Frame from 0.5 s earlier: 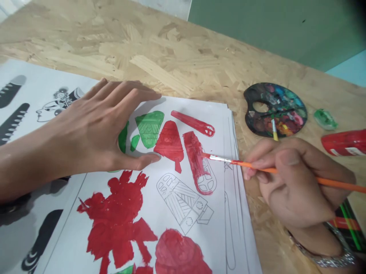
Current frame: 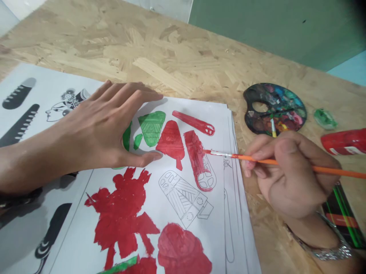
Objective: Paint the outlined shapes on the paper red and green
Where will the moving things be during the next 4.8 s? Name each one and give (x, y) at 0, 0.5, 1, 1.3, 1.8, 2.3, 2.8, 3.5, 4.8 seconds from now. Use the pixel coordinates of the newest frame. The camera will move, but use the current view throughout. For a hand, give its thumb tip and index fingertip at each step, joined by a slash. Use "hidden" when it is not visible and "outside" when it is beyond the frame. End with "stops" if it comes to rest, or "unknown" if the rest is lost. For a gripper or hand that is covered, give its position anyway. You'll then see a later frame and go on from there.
orange-handled paintbrush: (273, 162) (277, 157) (298, 160) (283, 157) (288, 157) (290, 157) (288, 158) (304, 163) (340, 165)
right hand: (271, 140)/(260, 162) (288, 140)/(268, 159) (260, 148)/(261, 160) (265, 146)/(267, 158) (265, 146)/(275, 160) (264, 145)/(273, 161) (265, 149)/(274, 167) (266, 153)/(275, 173) (273, 160)/(270, 174)

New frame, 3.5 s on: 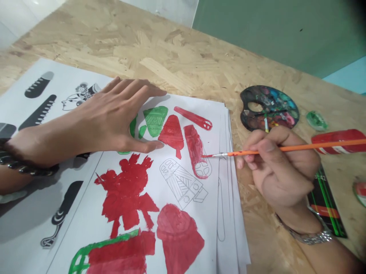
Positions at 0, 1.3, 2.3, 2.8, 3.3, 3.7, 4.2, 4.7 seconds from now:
orange-handled paintbrush: (284, 149) (310, 149) (306, 175) (309, 164) (303, 155) (299, 148) (294, 139) (296, 142)
right hand: (254, 141)/(261, 159) (258, 146)/(257, 160) (245, 163)/(255, 177) (269, 157)/(259, 163) (265, 152)/(259, 161) (260, 146)/(257, 157) (255, 137)/(253, 148) (264, 138)/(260, 150)

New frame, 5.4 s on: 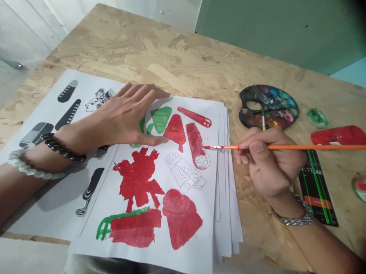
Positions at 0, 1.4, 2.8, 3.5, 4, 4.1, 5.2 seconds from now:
orange-handled paintbrush: (280, 147) (279, 143) (279, 140) (274, 140) (277, 139) (278, 139) (273, 140)
right hand: (251, 143)/(242, 150) (257, 140)/(251, 151) (247, 134)/(238, 138) (242, 134)/(236, 139) (247, 134)/(240, 139) stops

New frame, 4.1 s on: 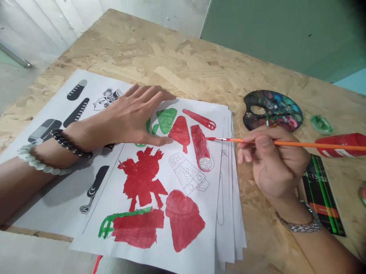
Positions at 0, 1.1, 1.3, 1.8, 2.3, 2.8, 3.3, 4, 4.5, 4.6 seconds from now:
orange-handled paintbrush: (284, 143) (279, 144) (281, 145) (282, 145) (281, 145) (280, 146) (285, 146) (284, 148) (283, 151) (286, 153)
right hand: (255, 139)/(245, 142) (253, 139)/(245, 144) (258, 139)/(250, 147) (259, 140)/(252, 148) (258, 141)/(250, 147) (259, 141)/(252, 148) (259, 142)/(252, 153) (258, 145)/(250, 154) (258, 147)/(251, 157) (260, 147)/(254, 160)

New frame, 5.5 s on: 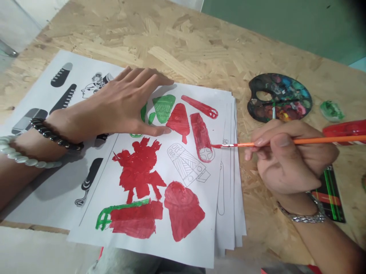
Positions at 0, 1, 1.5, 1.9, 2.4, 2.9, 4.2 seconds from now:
orange-handled paintbrush: (297, 142) (302, 144) (305, 142) (299, 144) (299, 145) (303, 145) (289, 145)
right hand: (269, 137)/(260, 150) (272, 137)/(259, 148) (273, 139)/(265, 152) (267, 141)/(258, 153) (268, 139)/(261, 154) (275, 139)/(268, 154) (262, 143)/(260, 158)

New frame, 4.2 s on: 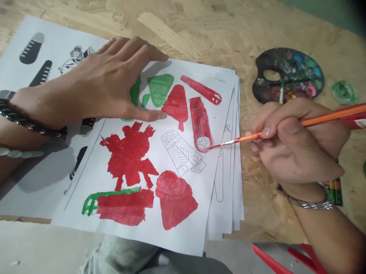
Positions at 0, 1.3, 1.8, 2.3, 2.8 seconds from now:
orange-handled paintbrush: (304, 123) (309, 116) (354, 98) (353, 103) (316, 108)
left hand: (167, 118)/(169, 59) (170, 119)/(164, 59) (164, 111)/(162, 55) (156, 63)/(152, 58) (169, 172)/(167, 150)
right hand: (271, 123)/(266, 142) (276, 113)/(268, 134) (310, 91)/(287, 96) (307, 87)/(275, 86) (262, 100)/(245, 98)

